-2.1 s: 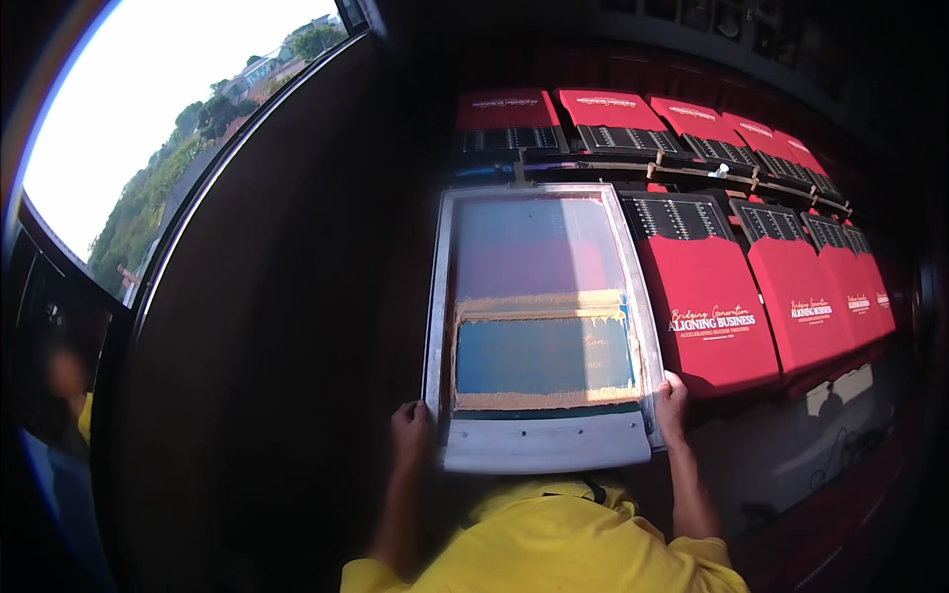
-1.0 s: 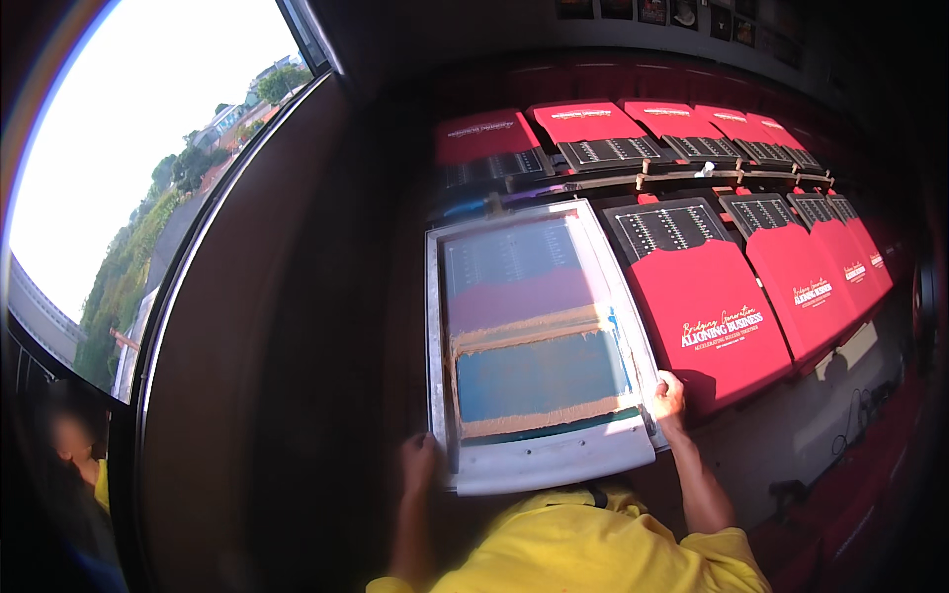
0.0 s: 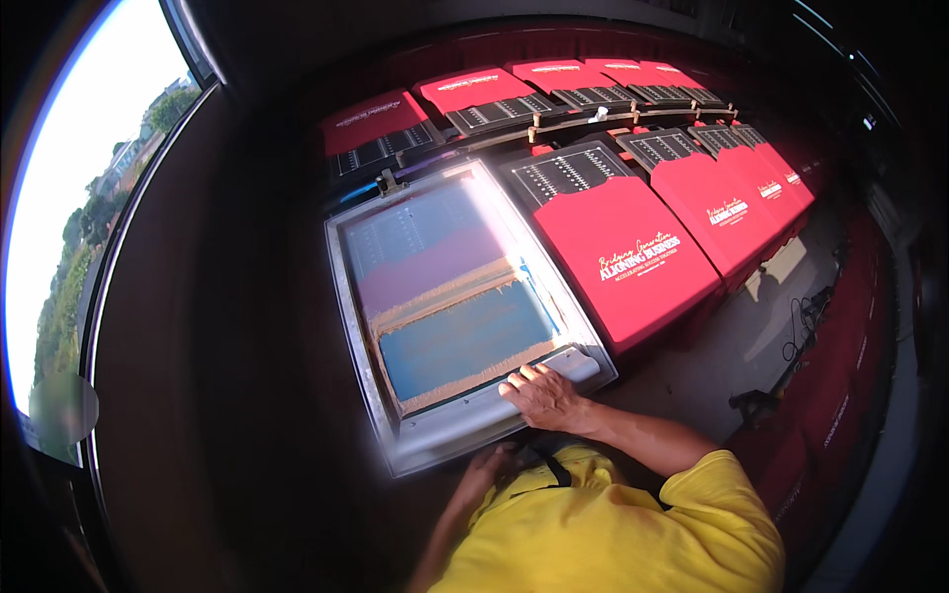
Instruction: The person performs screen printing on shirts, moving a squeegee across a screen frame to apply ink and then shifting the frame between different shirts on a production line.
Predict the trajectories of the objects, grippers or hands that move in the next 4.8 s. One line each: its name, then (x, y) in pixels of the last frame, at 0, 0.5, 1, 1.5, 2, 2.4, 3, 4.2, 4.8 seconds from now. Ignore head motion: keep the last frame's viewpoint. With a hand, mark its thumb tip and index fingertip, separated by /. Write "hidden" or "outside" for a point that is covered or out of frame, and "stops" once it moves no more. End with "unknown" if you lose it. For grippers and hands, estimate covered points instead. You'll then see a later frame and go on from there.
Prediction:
metal-handled squeegee: (497, 408) (460, 323) (456, 299) (492, 384) (483, 380) (485, 391) (471, 360) (498, 411) (502, 421)
left hand: (500, 449)/(514, 446) (499, 443)/(516, 454) (500, 443)/(513, 456) (495, 446)/(487, 432) (413, 419)/(417, 398) (417, 422)/(421, 400) (395, 393)/(404, 374) (421, 448)/(427, 422) (391, 437)/(371, 419)
right hand: (521, 401)/(508, 390) (486, 319)/(478, 310) (482, 301)/(486, 290) (516, 381)/(512, 367) (550, 362)/(542, 343) (553, 364)/(544, 351) (542, 346)/(530, 325) (563, 391)/(552, 375) (588, 336)/(592, 326)

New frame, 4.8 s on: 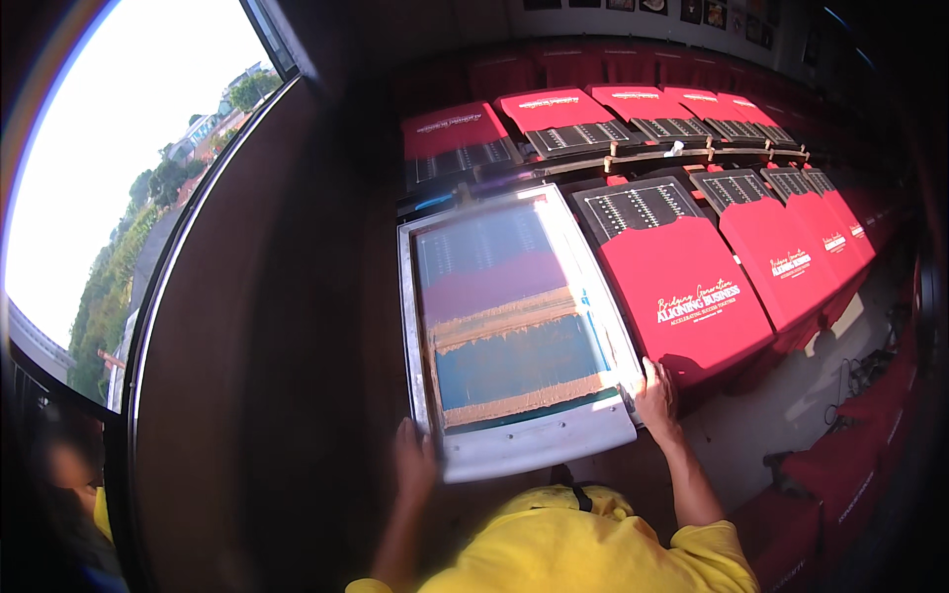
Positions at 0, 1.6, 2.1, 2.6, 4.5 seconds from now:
aluminum screen printing frame: (504, 314) (738, 346) (794, 561) outside outside
metal-handled squeegee: (538, 443) (620, 443) (678, 542) (610, 588) outside
left hand: (430, 440)/(414, 421) (562, 282)/(587, 303) (766, 425)/(751, 423) (735, 550)/(731, 548) outside
right hand: (635, 375)/(641, 365) (735, 497)/(740, 490) outside outside outside

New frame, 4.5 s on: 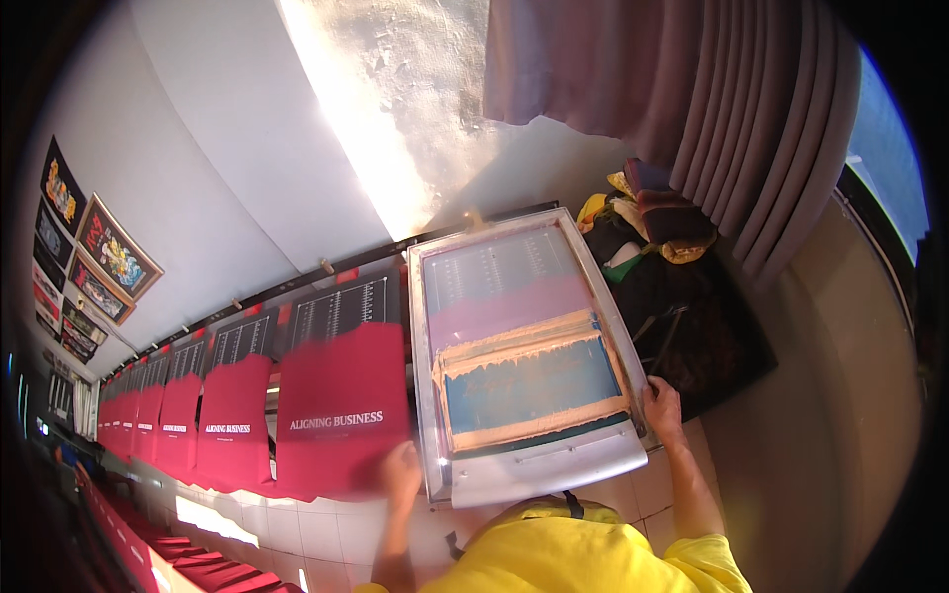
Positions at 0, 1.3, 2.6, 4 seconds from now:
metal-handled squeegee: (549, 466) (548, 466) (522, 350) (547, 433)
left hand: (411, 449)/(410, 445) (427, 468)/(423, 464) (544, 484)/(553, 502) (541, 488)/(551, 499)
right hand: (647, 388)/(649, 381) (634, 404)/(637, 386) (552, 355)/(550, 342) (585, 436)/(569, 421)

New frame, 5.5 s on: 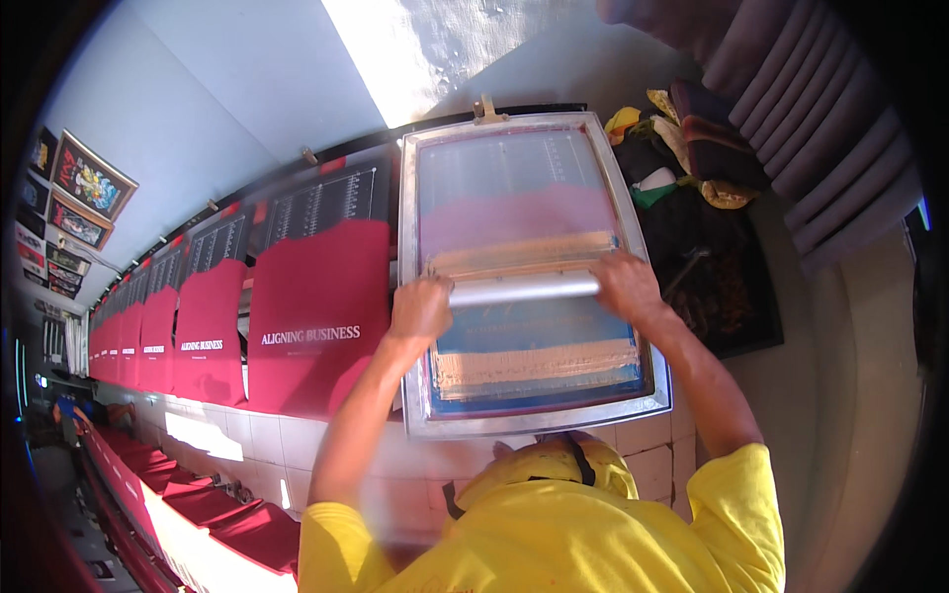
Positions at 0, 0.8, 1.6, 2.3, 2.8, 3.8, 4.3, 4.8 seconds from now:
aluminum screen printing frame: (523, 259) (523, 259) (523, 259) (520, 263) (488, 258) (334, 286) (335, 283) (309, 294)
metal-handled squeegee: (523, 289) (523, 288) (539, 412) (542, 413) (508, 424) (344, 412) (343, 411) (318, 416)
left hand: (436, 305)/(443, 299) (437, 301)/(445, 294) (459, 431)/(466, 401) (401, 375)/(402, 370) (369, 380)/(368, 374) (260, 372)/(265, 370) (259, 372)/(265, 377) (248, 390)/(254, 386)
right hand: (608, 288)/(605, 284) (603, 283)/(600, 280) (598, 427)/(610, 392) (667, 332)/(662, 336) (657, 347)/(653, 357) (456, 361)/(464, 365) (455, 361)/(460, 365) (389, 391)/(395, 368)

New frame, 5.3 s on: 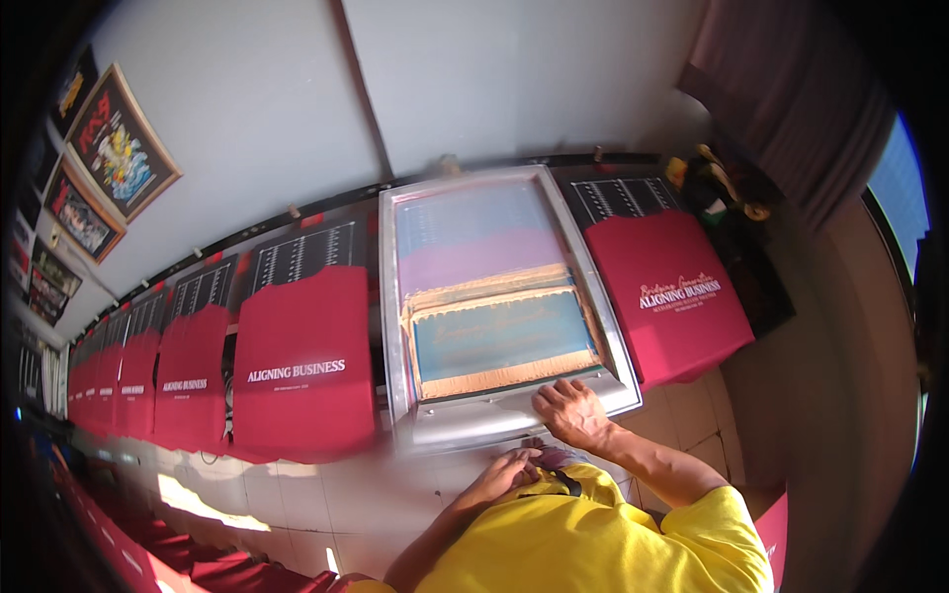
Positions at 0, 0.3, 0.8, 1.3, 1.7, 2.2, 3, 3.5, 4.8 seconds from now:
metal-handled squeegee: (519, 414) (505, 344) (495, 298) (514, 386) (508, 387) (508, 389) (513, 403) (492, 319) (521, 426)
left hand: (523, 456)/(539, 458) (520, 443)/(536, 452) (520, 447)/(530, 459) (514, 446)/(518, 444) (438, 406)/(440, 387) (434, 396)/(438, 384) (434, 415)/(439, 404) (417, 331)/(425, 323) (386, 410)/(375, 398)
right hand: (550, 413)/(541, 399) (541, 350)/(532, 336) (522, 310)/(522, 295) (548, 384)/(544, 376) (580, 371)/(574, 362) (581, 379)/(575, 368) (585, 393)/(581, 382) (559, 304)/(560, 303) (620, 350)/(622, 340)

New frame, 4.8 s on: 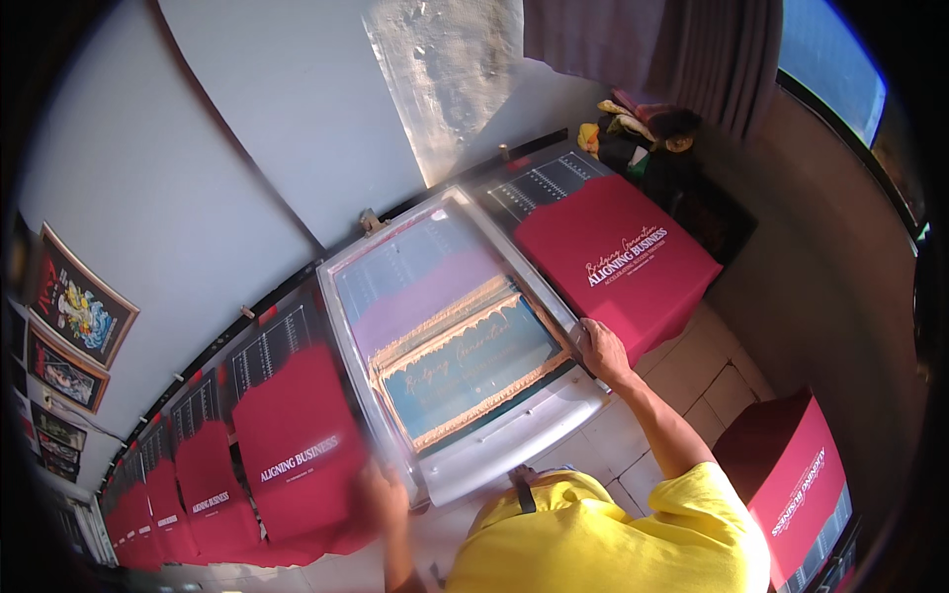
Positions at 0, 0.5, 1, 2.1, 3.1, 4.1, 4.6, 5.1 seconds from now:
aluminum screen printing frame: (448, 329) (440, 332) (365, 387) (295, 420) (277, 428) stops
metal-handled squeegee: (516, 439) (521, 443) (445, 500) (355, 516) (327, 516) (289, 433) (311, 496) (314, 504)
left hand: (389, 467)/(376, 459) (377, 463)/(385, 465) (325, 507)/(328, 506) (267, 508)/(275, 511) (346, 549)/(364, 545) (350, 544)/(368, 547) (285, 526)/(276, 502) (277, 516)/(277, 508)
right hand: (585, 333)/(584, 322) (587, 331)/(584, 324) (526, 389)/(525, 381) (421, 430)/(423, 422) (354, 518)/(337, 503) (304, 429)/(304, 420) (340, 490)/(331, 482) (362, 493)/(354, 486)

